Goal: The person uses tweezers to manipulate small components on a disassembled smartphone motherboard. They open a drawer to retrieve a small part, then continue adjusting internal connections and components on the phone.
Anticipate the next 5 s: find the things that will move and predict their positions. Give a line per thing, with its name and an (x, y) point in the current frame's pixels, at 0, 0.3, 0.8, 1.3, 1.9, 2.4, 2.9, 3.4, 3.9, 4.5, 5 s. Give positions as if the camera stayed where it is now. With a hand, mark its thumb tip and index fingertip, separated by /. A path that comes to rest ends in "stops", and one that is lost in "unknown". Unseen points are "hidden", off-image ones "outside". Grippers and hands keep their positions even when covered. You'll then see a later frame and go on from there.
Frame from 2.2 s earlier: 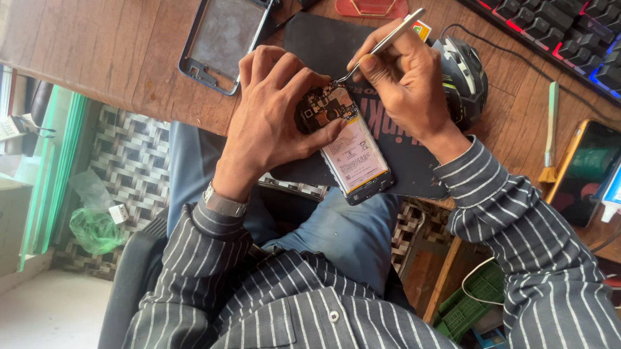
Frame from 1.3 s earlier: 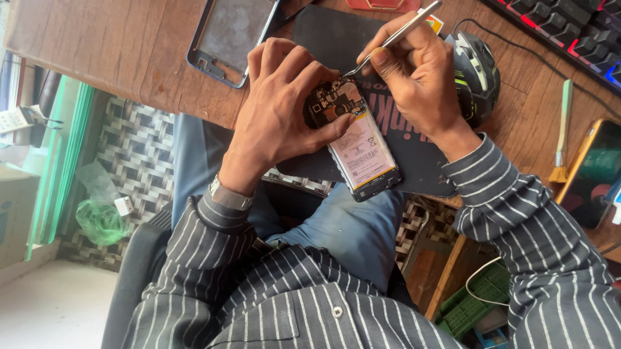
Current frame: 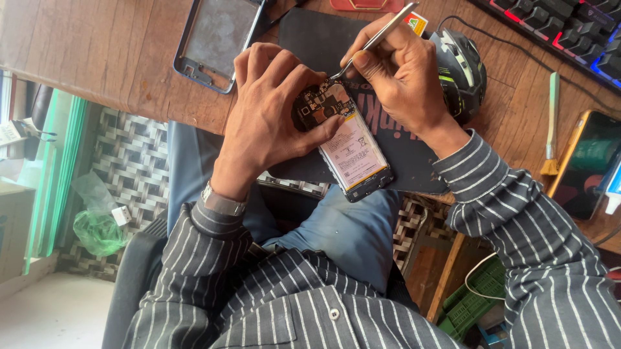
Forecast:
metal tweezers: (376, 39) (383, 39) (386, 39) (390, 38) (382, 44) (383, 43) (382, 44) (363, 51) (364, 47) (365, 45) (374, 31)
disassembled smartphone with exposed battery: (344, 141) (351, 142) (355, 141) (358, 144) (352, 145) (353, 144) (351, 145) (333, 148) (335, 144) (336, 142) (342, 134)
left hand: (339, 123)/(318, 80) (345, 124)/(326, 82) (348, 123)/(329, 80) (351, 125)/(332, 79) (345, 126)/(326, 85) (345, 127)/(326, 84) (345, 128)/(325, 85) (329, 129)/(308, 89) (331, 126)/(310, 87) (332, 123)/(311, 84) (337, 116)/(316, 75)
right hand: (351, 54)/(357, 48) (357, 54)/(363, 47) (360, 53)/(365, 47) (364, 53)/(370, 48) (357, 58)/(362, 54) (357, 59)/(362, 55) (357, 59)/(362, 56) (339, 62)/(347, 63) (342, 57)/(348, 59) (343, 54)/(349, 55) (348, 46)/(355, 41)

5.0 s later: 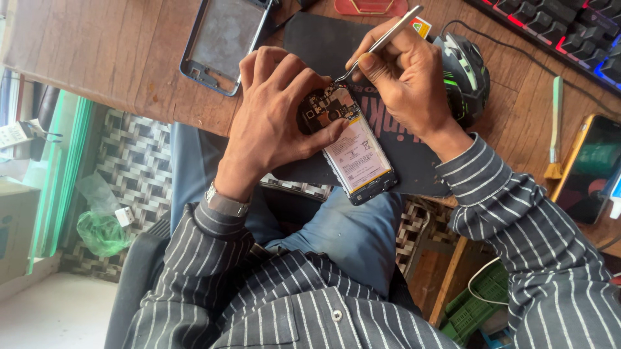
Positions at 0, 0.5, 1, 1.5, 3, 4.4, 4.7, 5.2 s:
metal tweezers: (382, 42) (382, 43) (381, 43) (373, 39) (345, 90) (343, 134) stops
disassembled smartphone with exposed battery: (348, 143) (348, 145) (346, 145) (341, 141) (328, 137) stops
wooden desk drawer: hidden hidden hidden hidden hidden (221, 167) (226, 187) (211, 203)
orange-handled scissors: hidden hidden hidden hidden hidden hidden (267, 218) (250, 243)
left hand: (344, 126)/(323, 85) (344, 129)/(323, 88) (340, 129)/(320, 89) (323, 120)/(312, 80) (184, 129)/(180, 120) (216, 180)/(213, 180) (201, 232)/(198, 232) (161, 256)/(154, 266)
right hand: (355, 56)/(363, 51) (358, 58)/(363, 55) (358, 58)/(360, 57) (356, 71)/(355, 51) (334, 96)/(348, 90) (353, 111)/(357, 105) (337, 124)/(346, 121) (245, 258)/(244, 240)

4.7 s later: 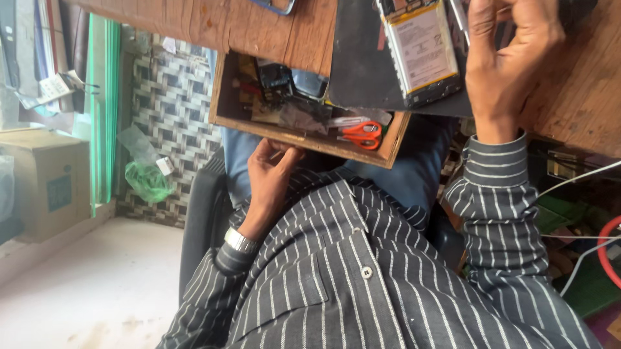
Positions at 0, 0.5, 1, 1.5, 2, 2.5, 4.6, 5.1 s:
wooden desk drawer: (309, 109) (303, 121) (289, 122) (289, 122) (289, 122) (289, 122) (295, 115) (294, 93)
orange-handled scissors: (357, 133) (343, 155) (332, 141) (336, 118) (331, 130) (326, 144) (326, 144) hidden
small crinkled plastic pouch: (303, 118) (303, 118) (303, 118) (274, 101) (274, 87) (274, 87) (274, 87) hidden
left hand: (295, 148)/(292, 149) (269, 166)/(264, 176) (210, 137)/(193, 125) (282, 148)/(272, 117) (279, 133)/(267, 118) (277, 125)/(267, 119) (297, 184)/(294, 160) (313, 111)/(294, 72)
right hand: outside/(482, 0) (354, 160)/(354, 143) (332, 152)/(334, 135) (333, 129)/(339, 112) (352, 149)/(355, 133) (353, 163)/(360, 160) unknown

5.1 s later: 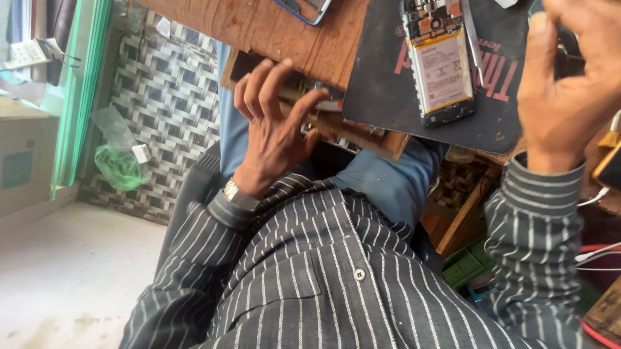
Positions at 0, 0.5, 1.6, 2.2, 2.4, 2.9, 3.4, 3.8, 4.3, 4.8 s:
metal tweezers: (472, 39) (474, 34) (547, 37) outside outside outside (472, 16) (471, 7) (469, 1) (471, 10)
disassembled smartphone with exposed battery: (438, 60) (438, 60) (440, 59) (454, 67) (454, 71) (452, 71) (455, 73) (458, 75) (465, 72) (467, 73)
left hand: (331, 126)/(325, 92) (324, 67)/(337, 23) (441, 71)/outside (457, 78)/outside (450, 69)/outside (447, 66)/outside unknown
right hand: (548, 42)/(550, 25) (472, 63)/(488, 56) (537, 39)/(563, 17) outside outside outside/(476, 8) outside/(487, 18) outside/(481, 10) outside/(482, 4) (469, 12)/(471, 16)

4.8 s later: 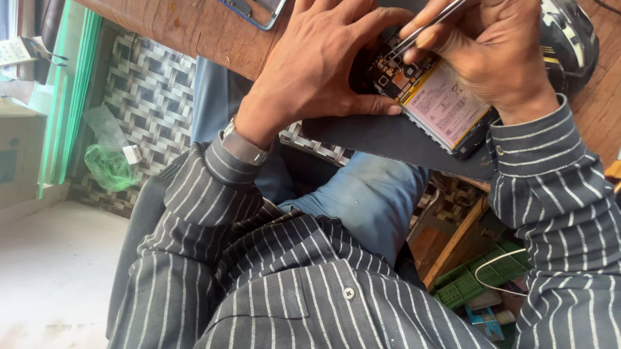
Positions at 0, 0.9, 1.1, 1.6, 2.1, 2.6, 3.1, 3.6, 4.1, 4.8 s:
metal tweezers: (429, 25) (429, 12) (428, 13) (432, 1) (431, 1) (427, 4) outside (427, 1) outside outside
disassembled smartphone with exposed battery: (434, 95) (434, 102) (433, 103) (430, 102) (429, 101) (429, 100) (426, 98) (423, 100) (422, 100) (423, 94)
left hand: (397, 114)/(400, 12) (394, 113)/(399, 20) (397, 115)/(401, 22) (395, 112)/(398, 23) (393, 114)/(396, 22) (392, 113)/(395, 24) (385, 111)/(390, 24) (359, 80)/(387, 24) (376, 46)/(404, 7) (410, 38)/(443, 32)
right hand: (426, 27)/(430, 32) (399, 33)/(412, 29) (403, 28)/(411, 20) (397, 36)/(406, 27) (397, 32)/(405, 26) (396, 33)/(406, 26) (393, 33)/(403, 25) (396, 28)/(405, 21) (426, 2)/outside outside

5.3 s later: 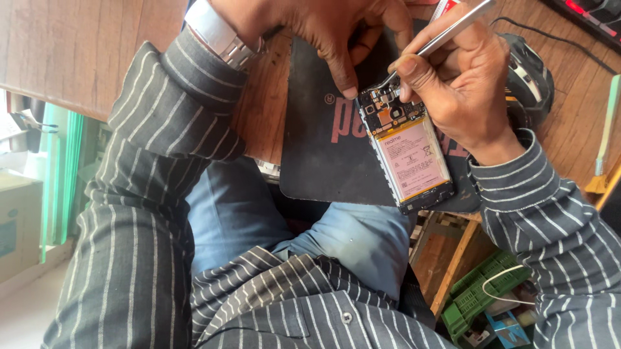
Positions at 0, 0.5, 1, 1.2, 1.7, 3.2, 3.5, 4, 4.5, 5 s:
metal tweezers: (439, 41) (435, 37) (427, 35) (420, 39) (409, 36) stops
disassembled smartphone with exposed battery: (405, 147) (405, 147) (402, 147) (399, 148) (392, 148) stops
left hand: (355, 133)/(365, 157) (360, 102)/(400, 68) (348, 96)/(387, 52) (351, 98)/(389, 56) (337, 95)/(374, 60) (334, 96)/(372, 64) (334, 97)/(370, 64) (334, 97)/(369, 65) (335, 97)/(371, 65) (337, 96)/(374, 63)
right hand: (397, 57)/(410, 48) (394, 57)/(407, 54) (386, 58)/(400, 58) (385, 62)/(398, 59) (376, 59)/(387, 55) stops

